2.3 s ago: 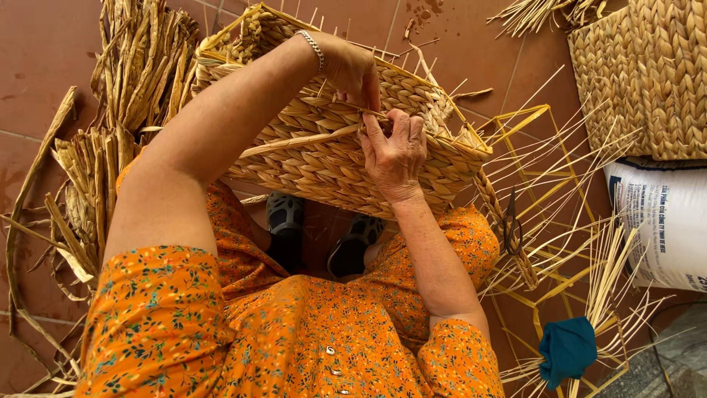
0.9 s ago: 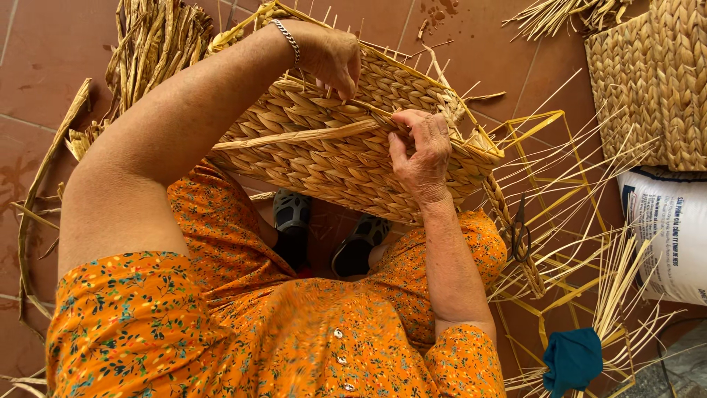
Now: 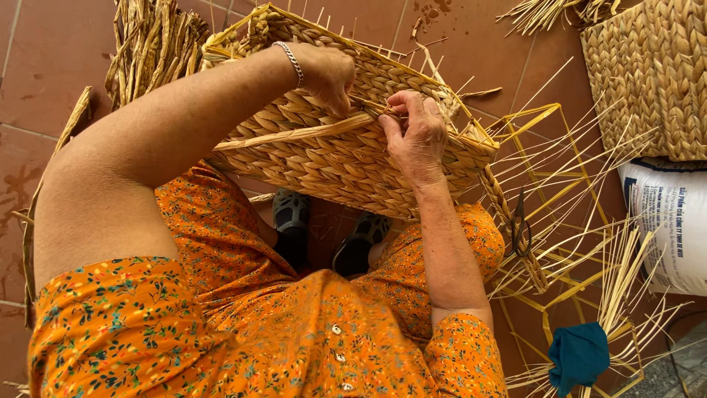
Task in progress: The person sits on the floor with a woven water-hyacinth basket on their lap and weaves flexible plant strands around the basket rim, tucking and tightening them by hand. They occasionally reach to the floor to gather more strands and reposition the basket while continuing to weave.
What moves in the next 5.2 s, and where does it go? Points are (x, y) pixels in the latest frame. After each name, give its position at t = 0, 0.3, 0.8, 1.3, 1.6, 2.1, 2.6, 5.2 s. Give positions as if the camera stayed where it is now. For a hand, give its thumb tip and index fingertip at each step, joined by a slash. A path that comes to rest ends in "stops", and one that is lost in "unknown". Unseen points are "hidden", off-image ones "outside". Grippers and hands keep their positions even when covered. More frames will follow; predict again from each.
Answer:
short water-hyacinth weaving strand: (296, 134) (309, 129) (262, 139) (317, 131) (316, 124) (340, 116) (345, 107) (341, 103)
left hand: (338, 112)/(322, 104) (335, 105)/(325, 94) (335, 116)/(331, 110) (251, 98)/(253, 96) (52, 129)/(56, 126) (99, 167)/(96, 165) (71, 198)/(69, 191) unknown
right hand: (381, 118)/(393, 102) (385, 125)/(394, 98) (400, 102)/(405, 94) (360, 94)/(360, 88) (360, 93)/(362, 86) (372, 90)/(378, 84) (375, 87)/(383, 80) (375, 87)/(382, 80)

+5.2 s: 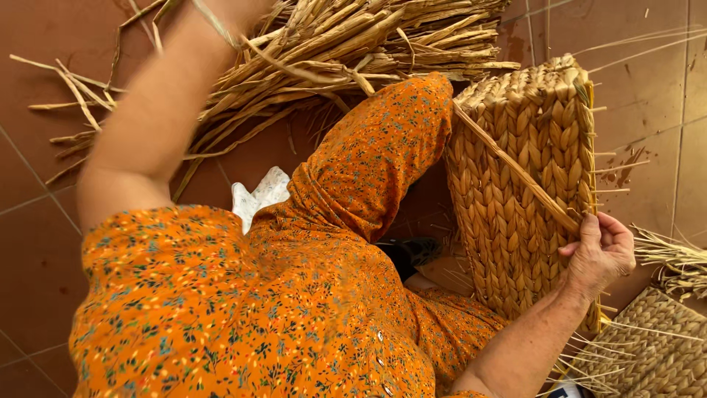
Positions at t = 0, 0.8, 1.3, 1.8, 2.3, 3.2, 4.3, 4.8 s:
woven water-hyacinth basket: (525, 190) (522, 193) (540, 207) (540, 207) (541, 205) (540, 206) (532, 197) (537, 200)
long dried water-hyacinth strand: hidden (324, 2) (442, 59) (454, 93) (514, 110) (508, 103) (498, 115) (500, 127)
short water-hyacinth weaving strand: (515, 168) (502, 162) (500, 171) (500, 171) (464, 137) hidden (469, 123) (467, 128)
right hand: (590, 213)/(599, 215) (587, 205)/(605, 197) (517, 189)/(505, 188) (527, 195)/(518, 192) (602, 247)/(615, 243) (596, 219)/(601, 214) (592, 215)/(594, 215) (591, 204)/(591, 206)

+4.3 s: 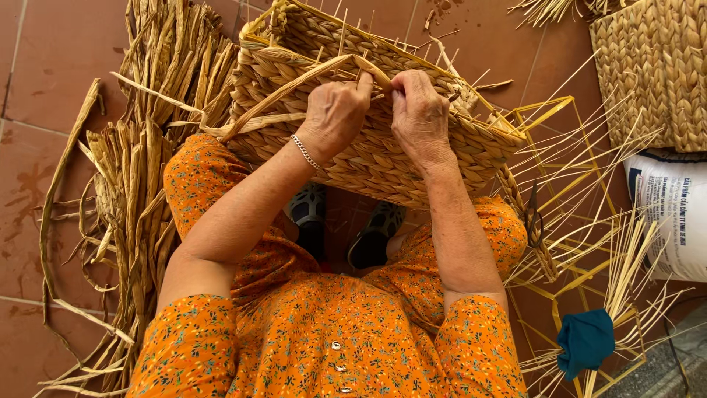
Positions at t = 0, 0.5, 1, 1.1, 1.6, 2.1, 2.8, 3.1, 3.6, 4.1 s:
long dried water-hyacinth strand: (252, 114) (257, 122) (238, 129) (235, 134) (235, 127) (236, 80) (230, 74) (224, 88) (224, 98) (222, 83)
short water-hyacinth weaving strand: (282, 118) (282, 124) (326, 118) (330, 119) (325, 114) (295, 103) (305, 121) (319, 121) (306, 114) hidden
left hand: (356, 92)/(360, 79) (368, 101)/(376, 93) (314, 97)/(316, 100) (313, 109)/(311, 114) (300, 118)/(303, 108) (322, 115)/(341, 105) (350, 104)/(355, 97) (306, 58)/(316, 53) (286, 97)/(291, 88) (276, 74)/(285, 66)
right hand: (397, 86)/(396, 86) (381, 84)/(382, 85) (372, 83)/(379, 90) (373, 84)/(380, 93) (365, 77)/(360, 75) (371, 84)/(370, 78) (363, 77)/(363, 75) (359, 80)/(365, 83) (355, 66)/(368, 61) (357, 91)/(348, 76)

